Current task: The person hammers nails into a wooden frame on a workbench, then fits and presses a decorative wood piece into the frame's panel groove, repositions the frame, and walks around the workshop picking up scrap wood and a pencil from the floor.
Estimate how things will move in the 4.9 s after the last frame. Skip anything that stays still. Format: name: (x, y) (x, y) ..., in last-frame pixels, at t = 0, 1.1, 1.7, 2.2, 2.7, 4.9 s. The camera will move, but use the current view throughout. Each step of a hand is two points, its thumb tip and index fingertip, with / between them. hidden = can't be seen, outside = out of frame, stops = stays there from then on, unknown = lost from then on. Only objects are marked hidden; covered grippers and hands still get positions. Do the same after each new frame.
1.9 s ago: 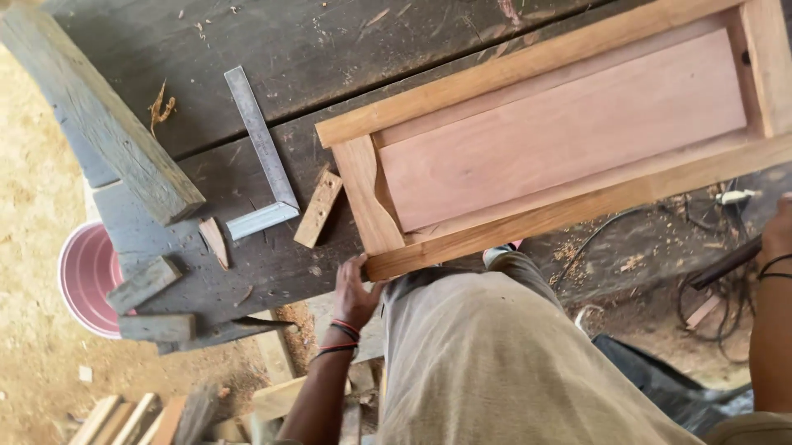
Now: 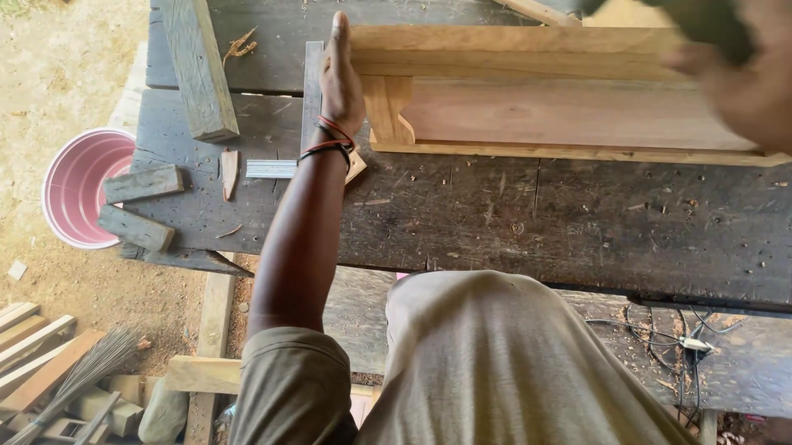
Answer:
claw hammer: hidden (417, 25) (432, 25) (478, 18) (422, 37) hidden
small wooden block with holes: (354, 166) (341, 150) (269, 61) (368, 41) (347, 41) (302, 236)
wooden frame with pinkish panel: (582, 89) (530, 50) (530, 50) (585, 53) (580, 44) (532, 135)
left hand: (336, 28)/(348, 15) (352, 154)/(336, 135) (288, 113)/(268, 75) (358, 84)/(362, 39) (362, 83)/(365, 36) (328, 248)/(315, 205)

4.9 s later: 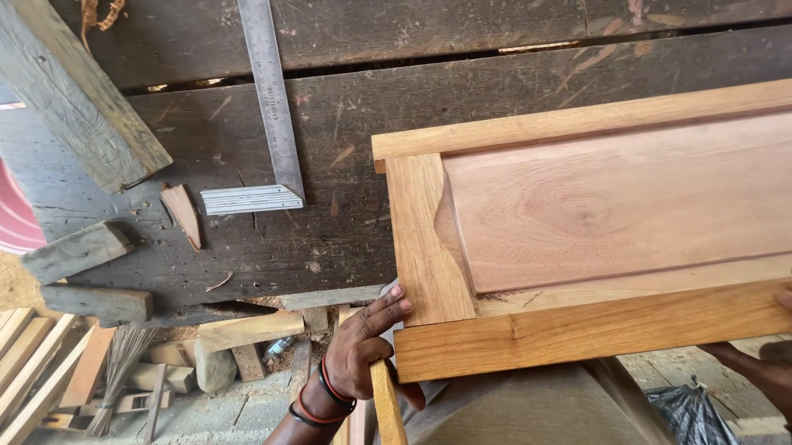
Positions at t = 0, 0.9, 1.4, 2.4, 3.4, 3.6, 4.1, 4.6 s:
claw hammer: hidden outside outside outside (727, 349) hidden hidden outside
small wooden block with holes: (387, 405) (415, 432) outside (493, 304) (492, 289) (504, 286) (512, 301) (506, 282)
wooden frame with pinkish panel: (705, 210) (711, 223) (777, 234) hidden outside outside outside outside
left hand: (421, 399)/(382, 347) (360, 330)/(363, 314) (430, 426)/(387, 387) (456, 349)/(443, 280) (458, 328)/(458, 263) (466, 335)/(449, 255) (470, 346)/(464, 273) (460, 324)/(448, 275)

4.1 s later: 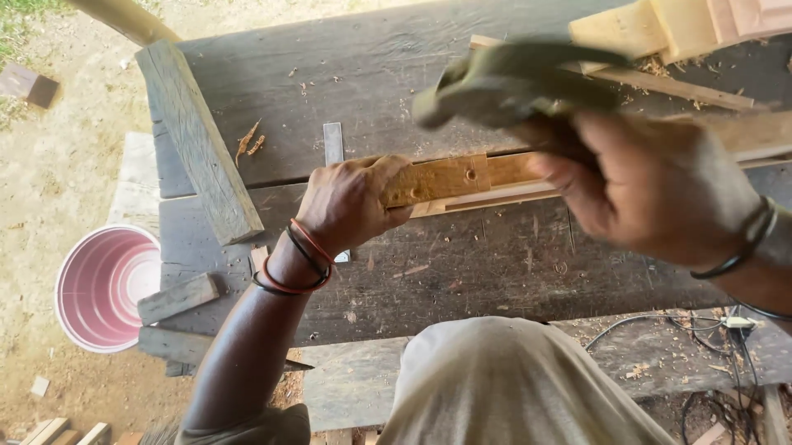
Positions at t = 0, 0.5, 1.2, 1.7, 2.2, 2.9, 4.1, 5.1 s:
claw hammer: (538, 109) (538, 134) (733, 267) (743, 388) (699, 358) (555, 312) (539, 300) (560, 294)
small wooden block with holes: (429, 180) (429, 180) (361, 266) (378, 314) (367, 268) (381, 263) (419, 286) (417, 272)
wooden frame with pinkish panel: (606, 161) (613, 160) (641, 226) (648, 243) (631, 238) (610, 225) (574, 223) (596, 216)
left hand: (412, 210)/(407, 165) (409, 204)/(402, 174) (397, 312)/(380, 263) (404, 369)/(385, 308) (398, 315)/(392, 293) (403, 294)/(388, 288) (398, 308)/(389, 287) (422, 292)/(403, 283)
right hand: (534, 175)/(551, 149) (541, 174)/(560, 154) (674, 281)/(702, 249) (711, 378)/(669, 369) (650, 369)/(664, 335) (557, 319)/(572, 307) (536, 310)/(547, 292) (557, 302)/(567, 287)

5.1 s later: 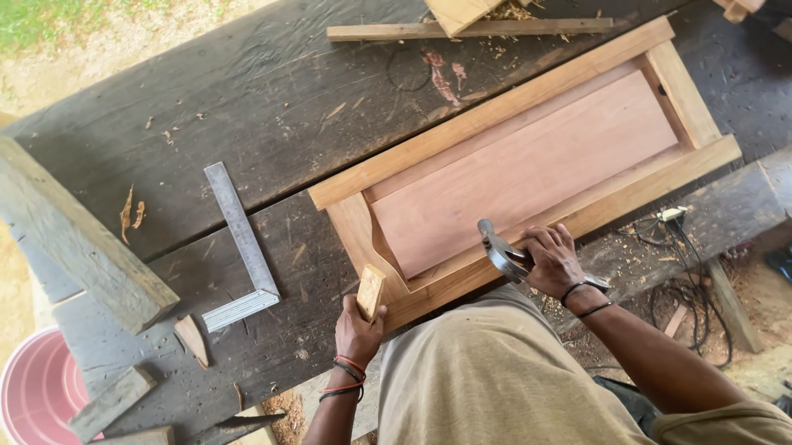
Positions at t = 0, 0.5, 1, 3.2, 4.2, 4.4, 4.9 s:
claw hammer: (517, 258) (514, 258) (574, 229) hidden hidden hidden hidden
small wooden block with holes: (369, 294) (355, 278) (302, 232) (295, 248) stops
curved decorative wood piece: hidden hidden hidden (705, 24) (352, 232) (355, 233) (355, 245)
left hand: (383, 307)/(362, 303) (373, 291)/(347, 290) (328, 255)/(298, 247) (416, 320)/(369, 328) (357, 251)/(323, 231) (378, 242)/(317, 217) (364, 245)/(305, 215)
right hand: (516, 267)/(522, 249) (519, 273)/(526, 250) (561, 243)/(583, 242) (730, 22)/(695, 23) (380, 304)/(381, 245) (388, 314)/(393, 252) (409, 304)/(410, 278)

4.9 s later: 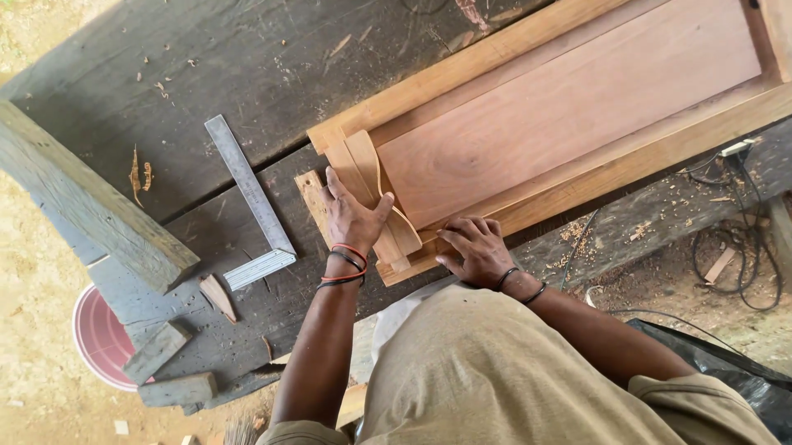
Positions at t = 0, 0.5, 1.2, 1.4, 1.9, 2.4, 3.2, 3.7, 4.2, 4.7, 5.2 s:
left hand: (390, 199)/(325, 170) (390, 195)/(328, 171) (381, 191)/(339, 170) stops
right hand: (441, 260)/(441, 232) (438, 255)/(437, 231) (437, 249)/(436, 229) stops

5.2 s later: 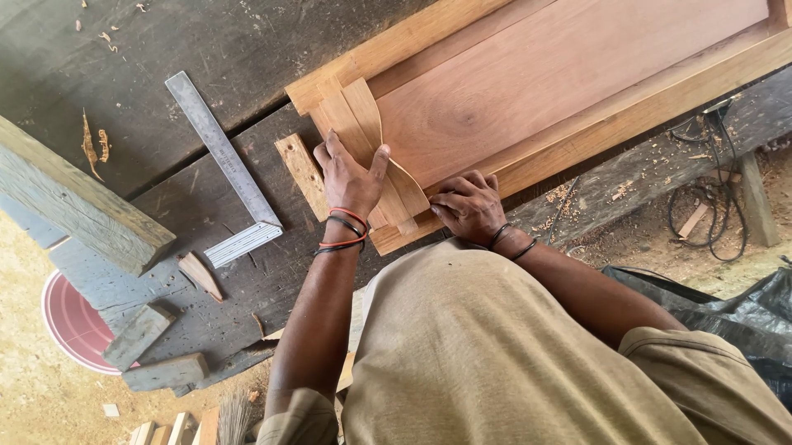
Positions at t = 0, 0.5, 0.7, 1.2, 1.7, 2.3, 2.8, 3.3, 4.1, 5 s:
wooden frame with pinkish panel: (567, 64) (567, 64) (567, 64) (567, 64) (567, 64) (567, 64) (567, 64) (553, 31) (533, 46) (535, 46)
curved decorative wood piece: (375, 153) (377, 153) (377, 153) (376, 151) (377, 151) (380, 131) (381, 134) (382, 140) (372, 148) (374, 146)
left hand: (389, 148)/(326, 131) (389, 148)/(327, 132) (389, 148)/(328, 132) (389, 149)/(328, 132) (390, 148)/(332, 133) (393, 130)/(337, 113) (392, 127)/(338, 112) (375, 125)/(320, 109) (366, 141)/(330, 115) (369, 141)/(332, 114)
right hand: (435, 210)/(434, 203) (435, 210)/(436, 202) (433, 210)/(435, 201) (434, 209)/(435, 200) (435, 208)/(435, 200) (436, 191)/(439, 184) (437, 187)/(439, 180) (442, 199)/(442, 187) (442, 219)/(436, 206) (443, 219)/(438, 207)

